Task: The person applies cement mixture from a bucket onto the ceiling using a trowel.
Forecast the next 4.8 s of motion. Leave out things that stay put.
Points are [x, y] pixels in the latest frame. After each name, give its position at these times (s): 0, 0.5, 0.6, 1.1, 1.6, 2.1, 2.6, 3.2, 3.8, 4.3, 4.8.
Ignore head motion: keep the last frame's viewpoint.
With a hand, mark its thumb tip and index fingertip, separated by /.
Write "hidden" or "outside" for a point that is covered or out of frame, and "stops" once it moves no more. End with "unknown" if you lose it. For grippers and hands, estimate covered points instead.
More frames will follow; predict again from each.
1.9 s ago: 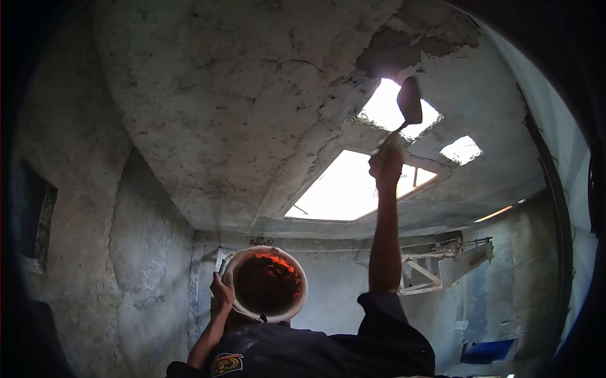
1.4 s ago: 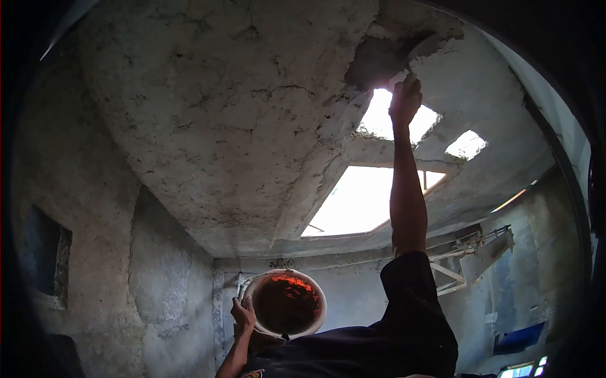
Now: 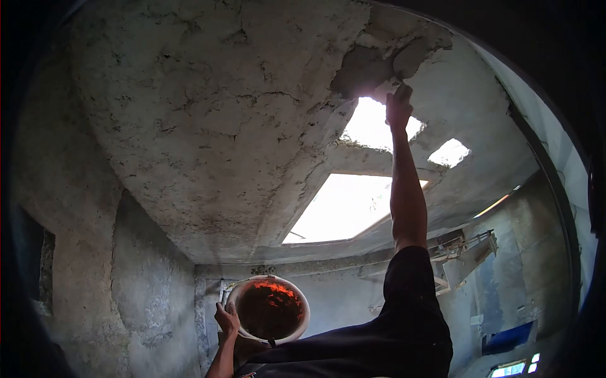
pointed metal trowel: [406, 65] [386, 98] [392, 99] [412, 84] [414, 68] [414, 108] [404, 74] [388, 77] [401, 143] [309, 284] [285, 327]
left hand: [231, 303]/[220, 303] [231, 303]/[219, 303] [231, 303]/[220, 304] [231, 302]/[220, 303] [231, 303]/[219, 303] [231, 303]/[220, 302] [231, 304]/[218, 303] [231, 304]/[219, 302] [233, 305]/[217, 303] [236, 306]/[220, 302] [249, 301]/[240, 297]
right hand: [390, 94]/[402, 85] [381, 136]/[390, 123] [386, 137]/[396, 125] [398, 114]/[411, 107] [404, 99]/[410, 98] [405, 132]/[410, 132] [391, 101]/[398, 101] [383, 109]/[393, 107] [390, 164]/[397, 166] [328, 305]/[333, 301] [309, 327]/[305, 320]

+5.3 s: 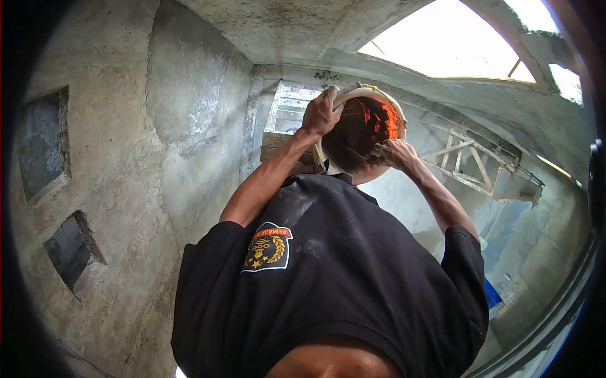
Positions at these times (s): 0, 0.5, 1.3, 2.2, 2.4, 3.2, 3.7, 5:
orange cement bucket with pale rim: [362, 134] [356, 125] [342, 117] stops
pointed metal trowel: [358, 156] [348, 153] [496, 48] hidden hidden hidden hidden hidden
left hand: [342, 103]/[335, 94] [330, 96]/[321, 89] [304, 98]/[286, 92] [299, 99]/[280, 97] stops
right hand: [380, 158]/[378, 153] [375, 171]/[373, 155] [479, 88]/[468, 77] unknown

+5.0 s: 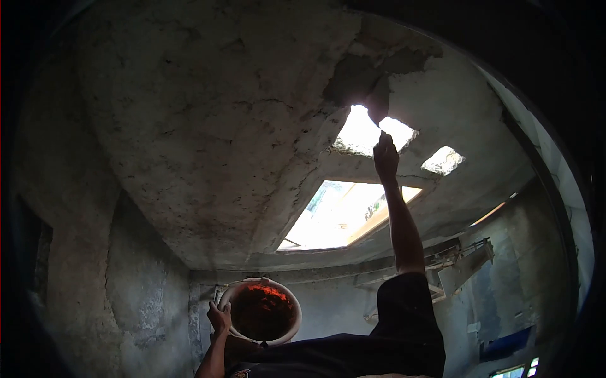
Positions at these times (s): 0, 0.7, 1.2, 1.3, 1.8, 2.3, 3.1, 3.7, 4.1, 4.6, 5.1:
orange cement bucket with pale rim: [260, 312] [260, 314] [260, 317] [262, 319] [266, 323] [265, 321] [262, 309] [257, 316] stops
pointed metal trowel: [379, 107] [289, 303] [270, 327] [269, 330] [270, 340] [262, 339] [270, 323] [366, 156] [402, 80] [397, 80] [392, 107]
left hand: [228, 305]/[213, 303] [229, 308]/[213, 302] [233, 306]/[224, 304] [235, 305]/[226, 303] [241, 309]/[231, 306] [241, 305]/[231, 303] [229, 290]/[224, 291] [219, 307]/[215, 308] stops
right hand: [378, 145]/[383, 134] [298, 329]/[306, 322] [288, 327]/[290, 322] [287, 327]/[287, 323] [290, 338]/[290, 336] [281, 346]/[282, 340] [292, 339]/[292, 339] [361, 195]/[350, 197] [393, 111]/[402, 106] [388, 110]/[401, 100] [383, 134]/[393, 124]

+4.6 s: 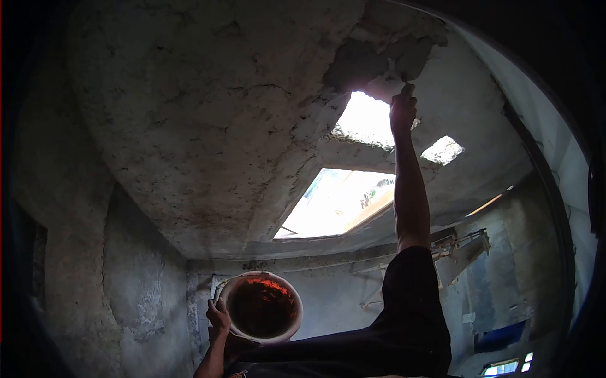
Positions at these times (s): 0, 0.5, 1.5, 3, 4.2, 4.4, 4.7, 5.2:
pointed metal trowel: [409, 66] [403, 93] [418, 97] [419, 73] [422, 91] [409, 69] [372, 72] [425, 90]
right hand: [399, 96]/[412, 87] [393, 120]/[404, 111] [406, 121]/[414, 116] [405, 99]/[410, 103] [406, 114]/[415, 116] [391, 98]/[398, 92] [378, 106]/[386, 98] [409, 111]/[420, 111]

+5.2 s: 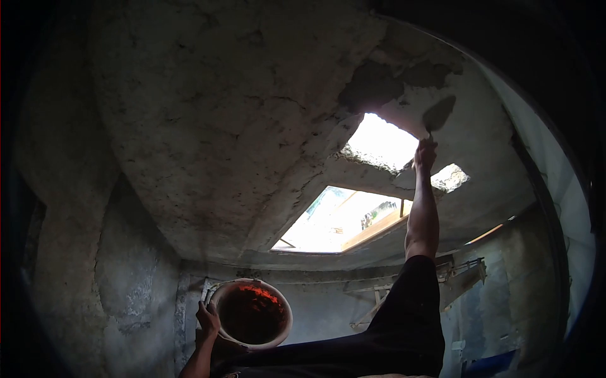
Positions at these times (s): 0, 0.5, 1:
pointed metal trowel: [436, 118] [379, 210] [279, 299]
right hand: [418, 138]/[429, 139] [363, 234]/[368, 232] [288, 327]/[298, 321]

